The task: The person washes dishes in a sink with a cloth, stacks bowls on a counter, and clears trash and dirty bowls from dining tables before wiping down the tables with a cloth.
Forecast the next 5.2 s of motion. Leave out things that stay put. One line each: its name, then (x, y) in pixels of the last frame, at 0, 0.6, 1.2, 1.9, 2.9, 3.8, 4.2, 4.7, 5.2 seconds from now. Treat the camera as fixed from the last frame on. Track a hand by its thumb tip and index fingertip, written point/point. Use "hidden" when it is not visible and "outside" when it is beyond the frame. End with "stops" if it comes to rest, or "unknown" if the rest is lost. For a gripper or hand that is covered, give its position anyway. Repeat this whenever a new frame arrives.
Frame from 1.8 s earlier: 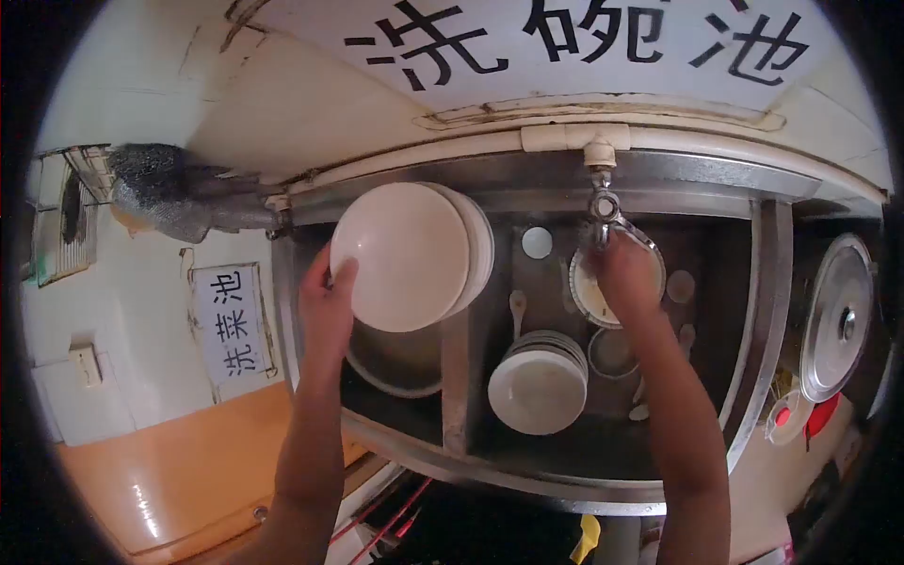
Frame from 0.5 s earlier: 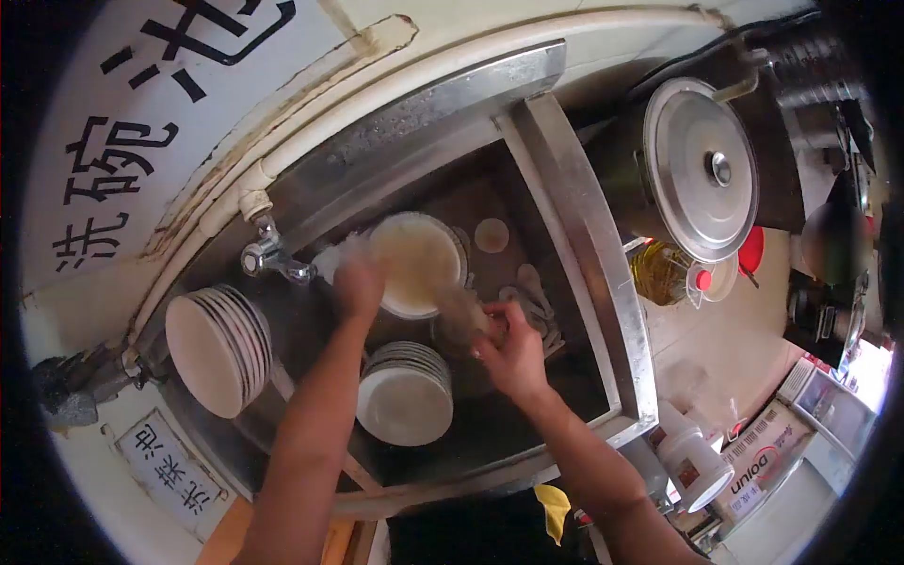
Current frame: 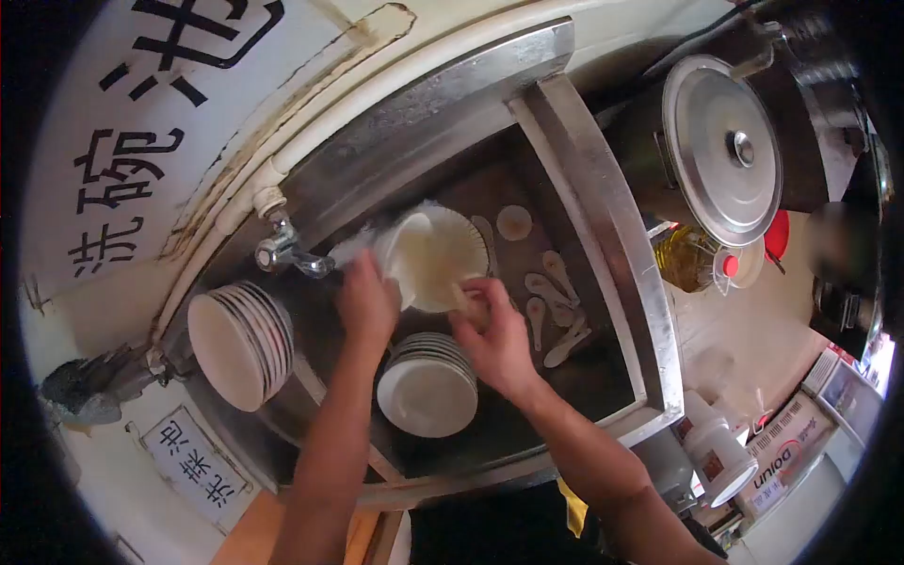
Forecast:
beige dishcloth: (470, 304) (408, 253) (409, 302) (425, 259) (411, 262) (419, 275) (401, 287) (412, 281) (407, 318)
large white bowl with red flower: (410, 263) (391, 294) (395, 277) (386, 272) (397, 287) (379, 280) (378, 282) (391, 278) (398, 270)
left hand: (381, 273)/(371, 256) (350, 296)/(351, 286) (402, 315)/(412, 293) (396, 313)/(383, 291) (384, 324)/(393, 309) (377, 319)/(370, 297) (386, 318)/(369, 294) (390, 322)/(373, 292) (399, 282)/(395, 263)
right hand: (458, 317)/(469, 288) (397, 278)/(397, 260) (420, 325)/(435, 290) (414, 265)/(429, 243) (415, 277)/(430, 261) (421, 284)/(430, 261) (423, 284)/(430, 276) (420, 280)/(432, 252) (408, 303)/(411, 266)

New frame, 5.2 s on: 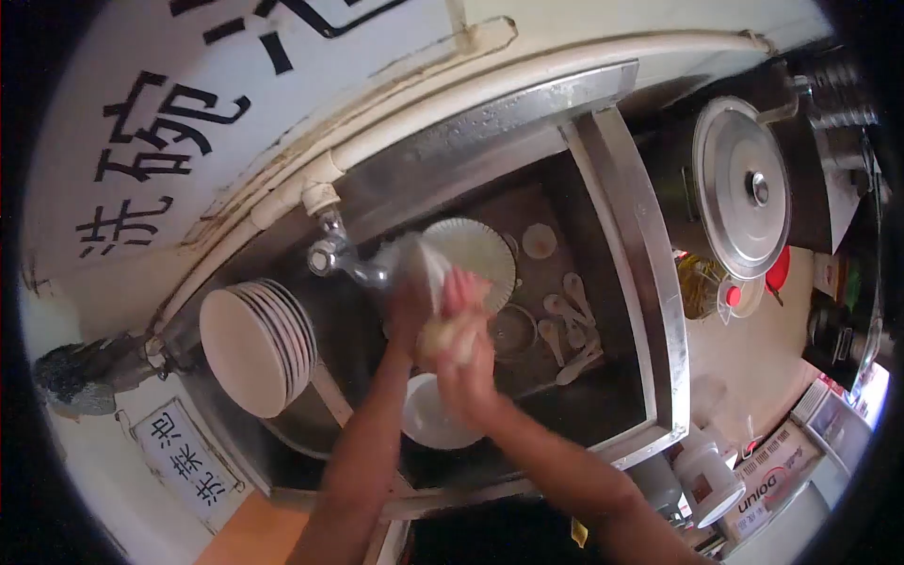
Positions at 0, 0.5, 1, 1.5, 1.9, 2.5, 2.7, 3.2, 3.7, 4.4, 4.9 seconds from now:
beige dishcloth: (451, 332) (480, 314) (505, 261) (459, 269) (461, 316) (401, 269) (406, 265) (448, 260) (548, 274) (429, 275) (430, 280)
large white bowl with red flower: (421, 280) (419, 298) (450, 282) (431, 280) (333, 427) (232, 357) (243, 351) (236, 355) stops
small steel bowl: (511, 331) (511, 331) (511, 331) (511, 331) (511, 331) (511, 331) (511, 331) (511, 331) (524, 330) (426, 296) (426, 267)
left hand: (420, 292)/(417, 273) (411, 282)/(414, 276) (426, 253)/(422, 252) (434, 313)/(396, 284) (312, 469)/(264, 432) (203, 378)/(198, 364) (220, 382)/(213, 371) (486, 359)/(478, 344) (513, 342)/(510, 331) (393, 280)/(392, 272) (413, 286)/(405, 268)
right hand: (455, 318)/(455, 280) (477, 301)/(468, 293) (484, 284)/(469, 281) (442, 299)/(444, 275) (464, 326)/(457, 280) (404, 273)/(403, 253) (413, 274)/(407, 259) (471, 275)/(463, 252) (555, 299)/(566, 272) (424, 295)/(422, 283) (451, 328)/(462, 308)

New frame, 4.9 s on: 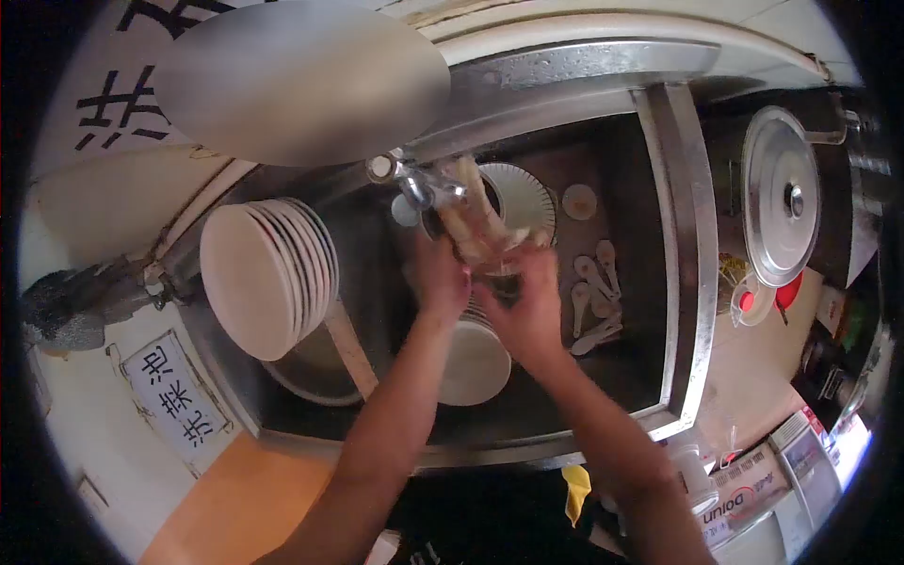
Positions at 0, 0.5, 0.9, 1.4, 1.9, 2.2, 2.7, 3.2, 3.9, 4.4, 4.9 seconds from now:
beige dishcloth: (475, 220) (479, 186) (473, 209) (492, 211) (483, 199) (483, 205) (487, 202) (491, 206) (465, 249) (478, 196) (481, 195)
small steel bowl: (463, 209) (454, 209) (461, 241) (471, 245) (459, 206) (453, 206) (453, 206) (465, 209) (452, 210) (442, 232) (445, 240)
left hand: (449, 226)/(441, 207) (451, 241)/(433, 205) (446, 248)/(434, 211) (459, 257)/(449, 222) (456, 231)/(436, 197) (439, 236)/(412, 197) (444, 243)/(425, 208) (452, 242)/(437, 204) (466, 223)/(489, 230) (450, 210)/(462, 204) (436, 207)/(445, 194)
right hand: (490, 275)/(505, 254) (472, 223)/(510, 205) (477, 225)/(495, 176) (486, 231)/(499, 203) (474, 213)/(516, 172) (468, 219)/(492, 191) (479, 226)/(495, 195) (481, 216)/(492, 199) (470, 275)/(474, 250) (468, 204)/(462, 190) (494, 206)/(491, 194)

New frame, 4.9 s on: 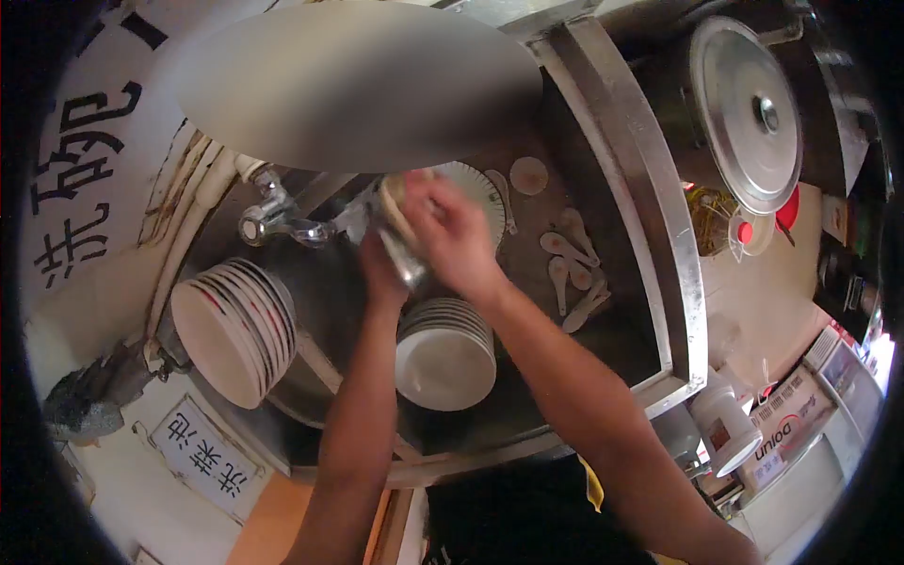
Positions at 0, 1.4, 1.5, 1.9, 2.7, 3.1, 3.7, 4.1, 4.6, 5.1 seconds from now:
beige dishcloth: (397, 206) (352, 215) (351, 217) (415, 213) (399, 199) (393, 209) (393, 182) (425, 174) (437, 172) (419, 224)
small steel bowl: (400, 251) (206, 354) (201, 351) (213, 341) stops
small white sauce dish: (359, 230) (359, 230) (359, 230) (359, 231) (385, 199) (383, 204) (381, 189) (411, 209) (410, 233) (220, 366)
left hand: (377, 223)/(384, 208) (183, 371)/(163, 349) (185, 380)/(161, 361) (378, 244)/(350, 235) (373, 185)/(389, 181) (361, 196)/(385, 187) (365, 194)/(390, 179) (380, 209)/(389, 187) (411, 233)/(414, 210) (198, 375)/(188, 361)
right hand: (413, 214)/(409, 201) (374, 232)/(372, 218) (374, 231)/(369, 216) (427, 223)/(416, 189) (392, 228)/(388, 211) (385, 230)/(383, 217) (380, 205)/(394, 171) (440, 164)/(421, 170) (429, 196)/(440, 183) (434, 241)/(423, 212)

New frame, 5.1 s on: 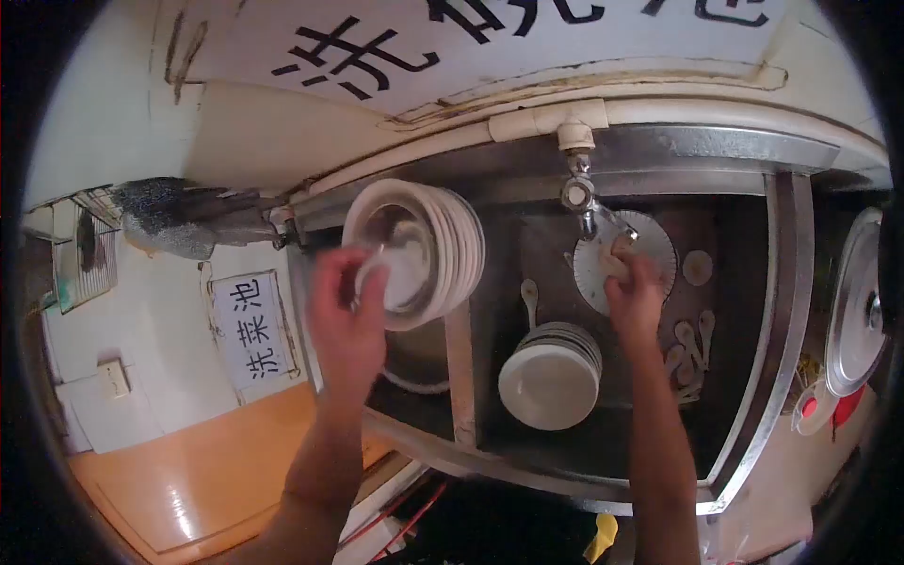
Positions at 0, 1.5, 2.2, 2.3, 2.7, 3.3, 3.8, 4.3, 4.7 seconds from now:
beige dishcloth: (616, 260) (585, 228) (589, 225) (580, 230) (588, 214) (595, 221) (630, 239) (632, 267) (629, 259)
small white sauce dish: (388, 275) hidden hidden hidden hidden hidden hidden (400, 243) (400, 243)
small white sauce dish: (696, 267) (574, 217) (564, 229) (563, 229) (577, 216) (590, 224) (593, 254) (595, 240) (594, 280)
left hand: (379, 272)/(371, 254) (585, 205)/(598, 207) (561, 227)/(570, 223) (567, 225)/(578, 218) (570, 223)/(588, 223) (587, 221)/(602, 216) (603, 246)/(605, 223) (586, 239)/(590, 228) (578, 282)/(583, 262)
right hand: (619, 280)/(625, 253) (594, 250)/(597, 237) (598, 244)/(603, 225) (595, 244)/(604, 221) (612, 225)/(607, 223) (631, 248)/(624, 237) (635, 254)/(655, 244) (640, 278)/(654, 266) (627, 252)/(642, 217)

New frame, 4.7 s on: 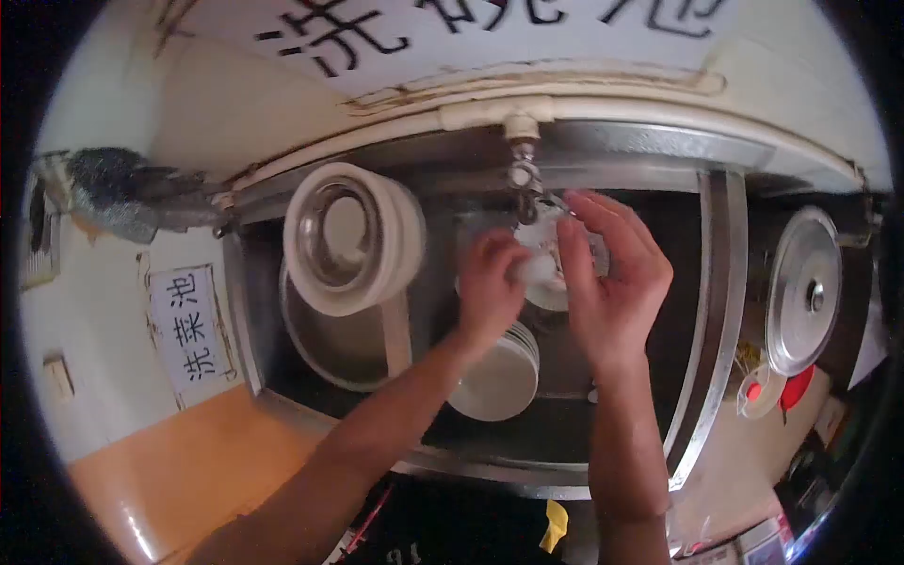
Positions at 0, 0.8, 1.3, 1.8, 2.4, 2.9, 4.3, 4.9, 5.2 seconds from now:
stack of white bowls: (357, 237) (349, 239) (356, 252) (406, 340) (354, 429) (514, 385) (729, 562) hidden hidden
small steel bowl: (340, 233) (335, 236) (343, 252) hidden hidden (521, 405) outside hidden hidden
small white sauce dish: (345, 229) (334, 247) hidden hidden hidden hidden hidden hidden hidden
small white sauce dish: (533, 267) (322, 244) (331, 257) hidden hidden (522, 440) outside hidden hidden
left hand: (516, 269)/(522, 250) (299, 236)/(279, 215) (331, 286)/(339, 263) (294, 303)/(350, 275) (303, 378)/(366, 345) (423, 382)/(471, 355) unknown
right hand: (570, 228)/(584, 197) (366, 248)/(406, 193) (345, 266)/(393, 189) (416, 390)/(420, 296) outside (568, 471)/(636, 396) outside/(737, 550) unknown

